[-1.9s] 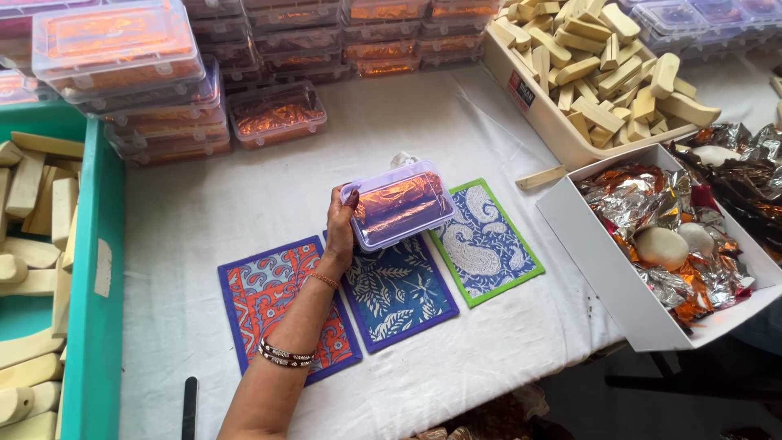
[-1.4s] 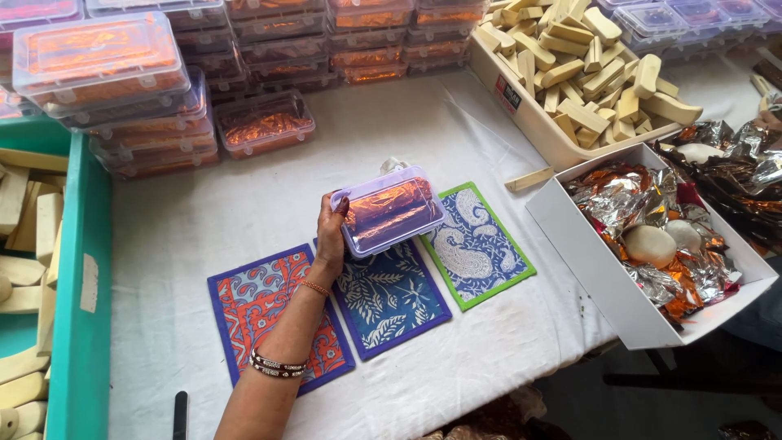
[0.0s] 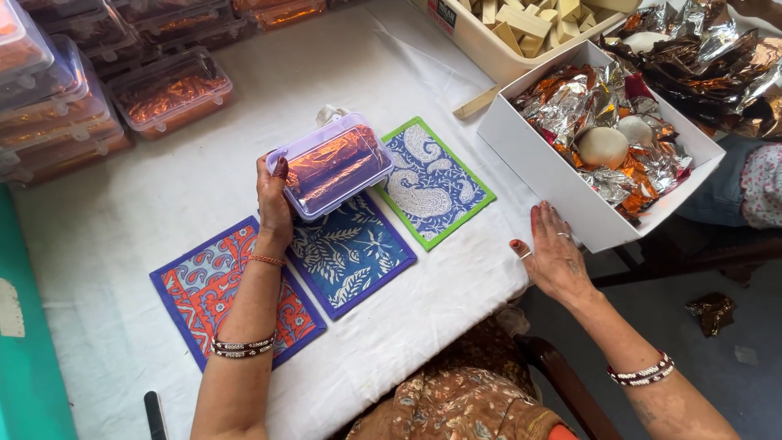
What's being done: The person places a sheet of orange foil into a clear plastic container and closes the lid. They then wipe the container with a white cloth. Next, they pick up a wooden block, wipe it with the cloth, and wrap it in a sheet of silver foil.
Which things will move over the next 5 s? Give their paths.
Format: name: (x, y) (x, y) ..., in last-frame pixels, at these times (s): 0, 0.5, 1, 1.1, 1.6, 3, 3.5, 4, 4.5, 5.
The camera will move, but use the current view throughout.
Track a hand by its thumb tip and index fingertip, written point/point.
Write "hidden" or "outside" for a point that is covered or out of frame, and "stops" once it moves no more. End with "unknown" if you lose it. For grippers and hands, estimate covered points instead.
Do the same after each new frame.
clear plastic container with orange foil: (332, 165) (333, 164) (332, 163) (333, 165) (332, 168) (334, 173) (333, 171) (326, 164) (337, 150) (321, 153)
left hand: (281, 158)/(285, 152) (283, 157)/(287, 153) (282, 158)/(286, 153) (282, 158)/(286, 153) (280, 159)/(284, 153) (285, 161)/(289, 155) (284, 160)/(288, 154) (276, 162)/(270, 151) (310, 168)/(265, 147) (253, 160)/(264, 152)
right hand: (511, 243)/(540, 205) (509, 243)/(535, 204) (548, 229)/(543, 208) (549, 237)/(542, 213) (551, 241)/(541, 237) (451, 241)/(444, 242) (393, 290)/(387, 294) (347, 130)/(350, 110) (372, 118)/(369, 110) (366, 129)/(360, 127)

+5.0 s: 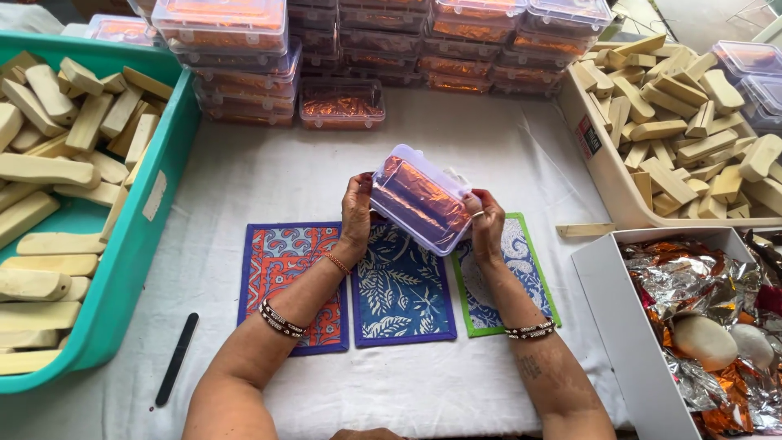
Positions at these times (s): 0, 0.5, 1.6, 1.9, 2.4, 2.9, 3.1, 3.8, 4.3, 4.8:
clear plastic container with orange foil: (422, 199) (419, 168) (422, 173) (375, 125) (352, 98) (351, 96) (348, 90) stops
white cloth: (457, 180) (457, 180) (457, 180) (439, 213) (443, 203) stops
left hand: (367, 179)/(378, 177) (413, 208)/(380, 169) (386, 184)/(370, 165) (341, 138)/(335, 127) (331, 108)/(304, 114) (373, 145)/(361, 104) (362, 140)/(353, 97) (390, 183)/(381, 150) (408, 256)/(405, 223) (297, 253)/(296, 207)
right hand: (470, 198)/(465, 193) (446, 202)/(450, 185) (464, 195)/(460, 188) (451, 200)/(448, 188) (446, 202)/(439, 197) (443, 205)/(435, 203) (442, 204)/(434, 204) (438, 206)/(432, 204) (423, 228)/(429, 199) (431, 222)/(434, 203)

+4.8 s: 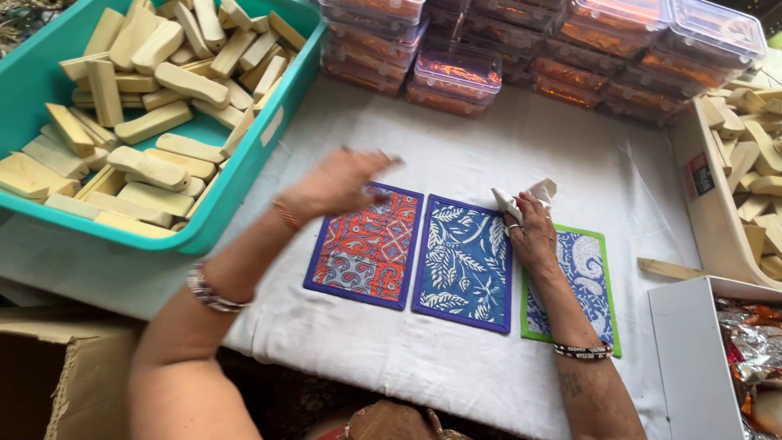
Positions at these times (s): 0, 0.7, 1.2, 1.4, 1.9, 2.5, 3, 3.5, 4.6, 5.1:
white cloth: (523, 200) (525, 200) (522, 200) (522, 200) (522, 199) (525, 198) (528, 199) (530, 200) (548, 193) (509, 197)
pale wooden block: (147, 167) (154, 163) (173, 69) (198, 82) (209, 96) (279, 50) (391, 157) (453, 180) (501, 217) (490, 217)
pale wooden block: (191, 84) (191, 84) (191, 84) (211, 96) (213, 109) (303, 43) (400, 164) (379, 156) stops
left hand: (386, 204)/(395, 163) (155, 185)/(155, 140) (187, 94)/(157, 67) (196, 97)/(182, 72) (204, 126)/(198, 80) (291, 77)/(284, 39) (394, 190)/(383, 147) (452, 196)/(441, 175) (486, 229)/(475, 212) (485, 215)/(480, 208)
right hand: (508, 215)/(515, 198) (507, 216)/(516, 199) (505, 217)/(516, 199) (506, 218)/(516, 200) (506, 218)/(515, 202) (509, 215)/(516, 199) (508, 217)/(518, 200) (520, 215)/(532, 204) (544, 199)/(553, 194) (517, 202)/(519, 205)

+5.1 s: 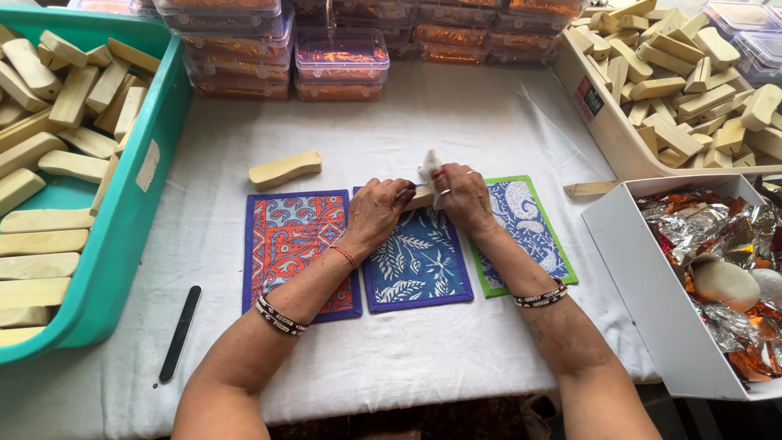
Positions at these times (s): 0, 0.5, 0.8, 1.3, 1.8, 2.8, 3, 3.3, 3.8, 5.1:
white cloth: (431, 171) (410, 180) (447, 163) (415, 186) (432, 163) (423, 179) (453, 162) (405, 193) (452, 163) (447, 161)
pale wooden block: (419, 197) (411, 204) (426, 194) (409, 201) (421, 195) (413, 199) (426, 192) (408, 208) (426, 190) (424, 189)
left hand: (413, 196)/(407, 191) (409, 200)/(405, 192) (419, 208)/(412, 192) (409, 193)/(403, 189) (411, 196)/(410, 177) (413, 216)/(402, 193) (416, 205)/(406, 189) (404, 195)/(399, 191) (412, 198)/(408, 190) (412, 200)/(407, 183)
right hand: (440, 174)/(443, 177) (415, 194)/(414, 177) (448, 169)/(453, 165) (421, 190)/(418, 176) (437, 181)/(436, 163) (426, 185)/(429, 178) (459, 164)/(462, 159) (414, 196)/(410, 179) (455, 169)/(457, 157) (454, 173)/(451, 152)

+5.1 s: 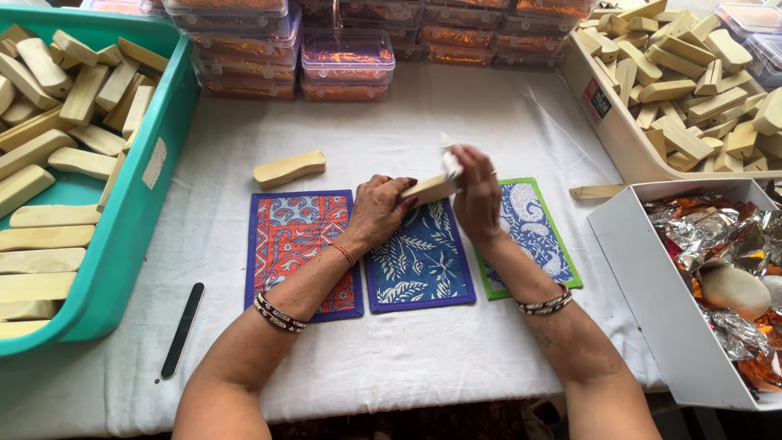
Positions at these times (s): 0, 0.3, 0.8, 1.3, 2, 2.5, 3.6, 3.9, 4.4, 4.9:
white cloth: (450, 161) (419, 179) (414, 184) (458, 166) (455, 166) (440, 159) (402, 187) (447, 163) (430, 172) (446, 171)
pale wooden block: (426, 189) (413, 195) (413, 201) (430, 193) (425, 190) (420, 188) (409, 204) (421, 187) (418, 192) (377, 163)
left hand: (414, 200)/(410, 184) (412, 205)/(407, 186) (418, 214)/(408, 194) (417, 201)/(408, 194) (413, 197)/(406, 189) (418, 208)/(407, 184) (407, 203)/(402, 190) (413, 205)/(403, 183) (412, 209)/(402, 188) (373, 181)/(347, 156)
right hand: (456, 174)/(454, 153) (435, 187)/(427, 174) (426, 189)/(423, 175) (469, 167)/(473, 161) (455, 171)/(458, 163) (449, 176)/(449, 166) (418, 195)/(411, 178) (462, 173)/(461, 161) (447, 180)/(446, 173) (459, 179)/(459, 171)

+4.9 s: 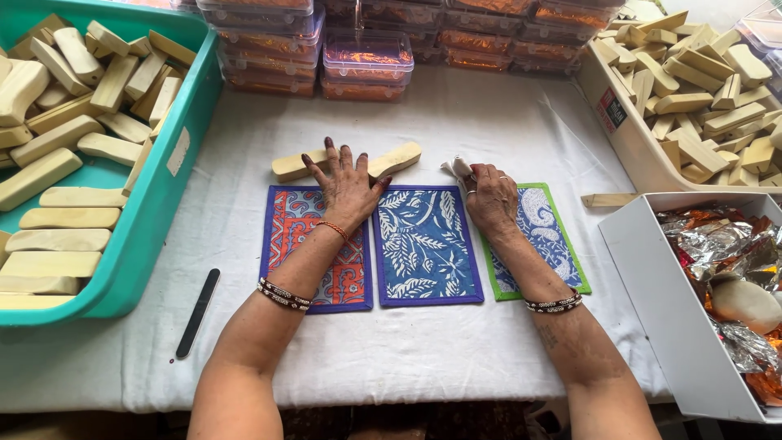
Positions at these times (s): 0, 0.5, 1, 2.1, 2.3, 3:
white cloth: (459, 170) (457, 168) (480, 155) (426, 182) (456, 167) (460, 163)
pale wooden block: (301, 164) (307, 170) (447, 196) (425, 199) (437, 188) (438, 189)
left hand: (386, 176)/(362, 151) (343, 166)/(351, 129) (429, 207)/(423, 187) (419, 190)/(410, 191) (426, 191)/(416, 180) (431, 197)/(424, 187)
right hand: (472, 178)/(472, 171) (472, 180)/(472, 170) (490, 161)/(493, 156) (436, 192)/(436, 176) (467, 175)/(468, 171) (471, 172)/(471, 171)

